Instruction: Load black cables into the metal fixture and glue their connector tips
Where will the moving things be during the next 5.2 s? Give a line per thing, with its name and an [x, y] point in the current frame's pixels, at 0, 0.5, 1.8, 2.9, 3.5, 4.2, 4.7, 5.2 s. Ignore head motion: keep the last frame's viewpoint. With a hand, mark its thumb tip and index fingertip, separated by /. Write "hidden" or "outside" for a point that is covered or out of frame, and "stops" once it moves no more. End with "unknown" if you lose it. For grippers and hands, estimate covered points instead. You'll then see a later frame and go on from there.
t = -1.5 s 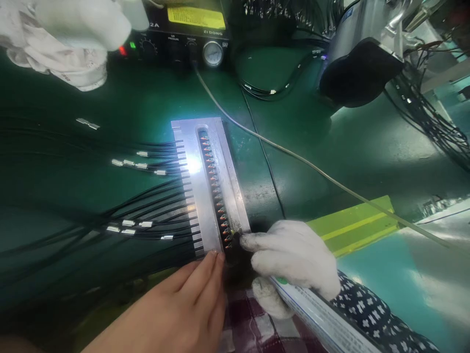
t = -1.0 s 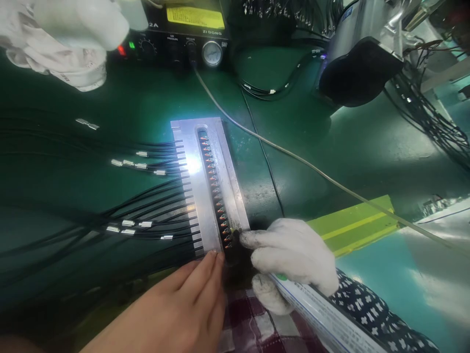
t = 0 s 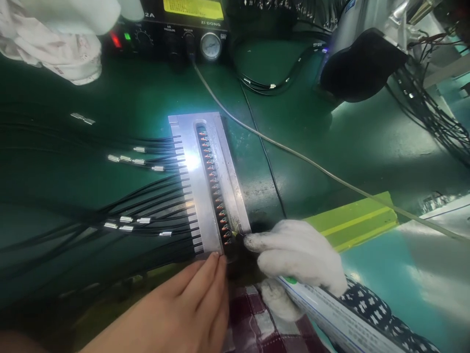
glue dispenser syringe: [319, 307] [312, 306] [309, 324] [314, 316] [314, 310] [312, 309] [337, 327] [314, 320]
left hand: [221, 323]/[229, 285] [226, 325]/[229, 288] [227, 322]/[229, 285] [208, 315]/[222, 277] [213, 320]/[225, 275] [217, 317]/[226, 274] [219, 326]/[229, 283] [219, 325]/[228, 285]
right hand: [260, 263]/[259, 270] [251, 269]/[252, 268] [254, 273]/[257, 280] [258, 276]/[257, 275] [253, 265]/[252, 272] [250, 270]/[250, 270] [269, 277]/[268, 284] [252, 277]/[250, 274]

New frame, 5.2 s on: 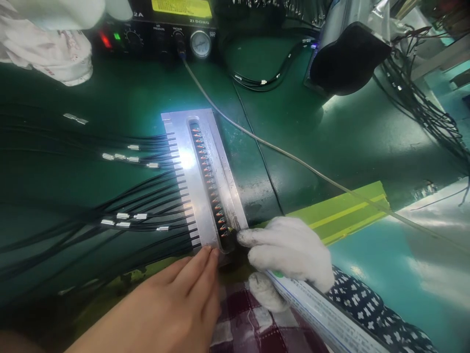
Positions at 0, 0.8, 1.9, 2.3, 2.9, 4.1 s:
glue dispenser syringe: [307, 301] [307, 312] [309, 305] [312, 307] [312, 320] [312, 325]
right hand: [247, 265]/[246, 263] [249, 267]/[245, 268] [247, 269]/[249, 265] [248, 269]/[251, 268] [248, 277]/[249, 272] [250, 280]/[251, 275]

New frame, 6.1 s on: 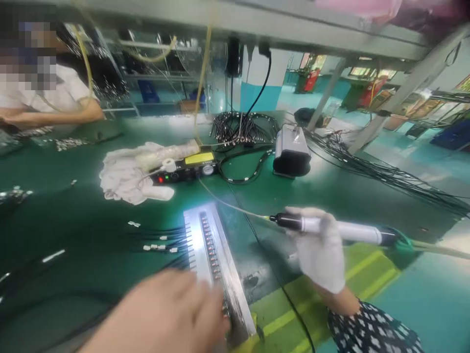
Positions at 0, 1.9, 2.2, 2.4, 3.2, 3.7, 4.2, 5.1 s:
glue dispenser syringe: [338, 230] [207, 156] stops
black cable with connector tip: hidden hidden hidden hidden hidden [191, 300] [201, 300] [202, 297]
right hand: [326, 216]/[305, 219] [247, 226]/[245, 229] [252, 350]/[249, 337] [251, 352]/[247, 342] [234, 302]/[228, 305] [250, 344]/[248, 349] [231, 290]/[228, 298] [216, 279]/[228, 290]

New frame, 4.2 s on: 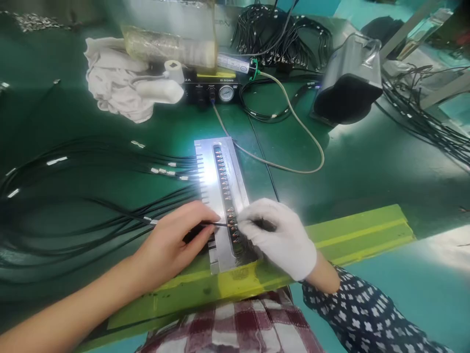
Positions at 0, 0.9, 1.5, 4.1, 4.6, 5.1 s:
black cable with connector tip: [209, 224] [211, 222] [212, 228] [136, 189] [132, 187] [130, 188]
white cloth rag: [117, 83] [117, 83] [117, 83] hidden [105, 94] hidden
left hand: [210, 227]/[219, 226] [207, 221]/[226, 221] [200, 224]/[223, 227] [112, 136]/[118, 141] [108, 135]/[115, 139] [104, 133]/[111, 139]
right hand: [241, 221]/[238, 226] [227, 208]/[238, 220] [228, 219]/[230, 224] unknown

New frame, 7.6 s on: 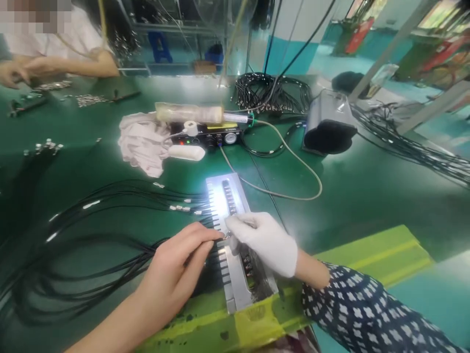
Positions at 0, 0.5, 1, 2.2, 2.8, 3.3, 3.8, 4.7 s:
black cable with connector tip: [209, 243] [213, 251] [218, 250] [206, 256] [205, 251] [193, 240] [206, 238] [98, 187]
left hand: [209, 244]/[223, 241] [216, 249]/[226, 250] [212, 252]/[228, 252] [218, 252]/[225, 263] [218, 248]/[224, 252] [185, 223]/[193, 236] [169, 246]/[215, 230] [116, 173]/[125, 186]
right hand: [222, 220]/[233, 247] [223, 228]/[238, 260] [224, 229]/[237, 264] [220, 246]/[230, 277] [220, 240]/[232, 270] [222, 240]/[234, 273] [224, 236]/[234, 267] [117, 113]/[139, 137]

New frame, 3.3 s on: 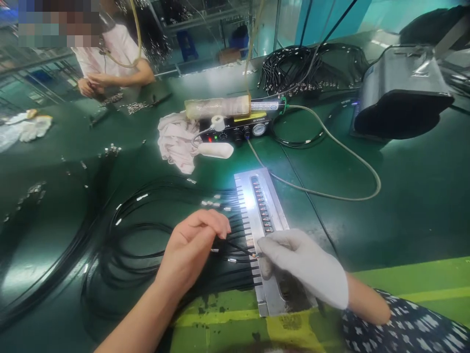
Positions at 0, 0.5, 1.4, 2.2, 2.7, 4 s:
black cable with connector tip: [222, 241] [236, 242] [141, 183] hidden hidden hidden
white cloth rag: [178, 140] [178, 140] [178, 140] [176, 152] [174, 151] [167, 149]
left hand: [214, 224]/[223, 236] [199, 250]/[244, 232] [154, 171]/[162, 182] [155, 150]/[160, 152] [158, 149]/[164, 153] [153, 144]/[163, 152]
right hand: [251, 241]/[265, 277] [254, 236]/[265, 270] [147, 114]/[168, 136] [152, 136]/[150, 135] [138, 120]/[144, 129] [130, 125]/[136, 129]

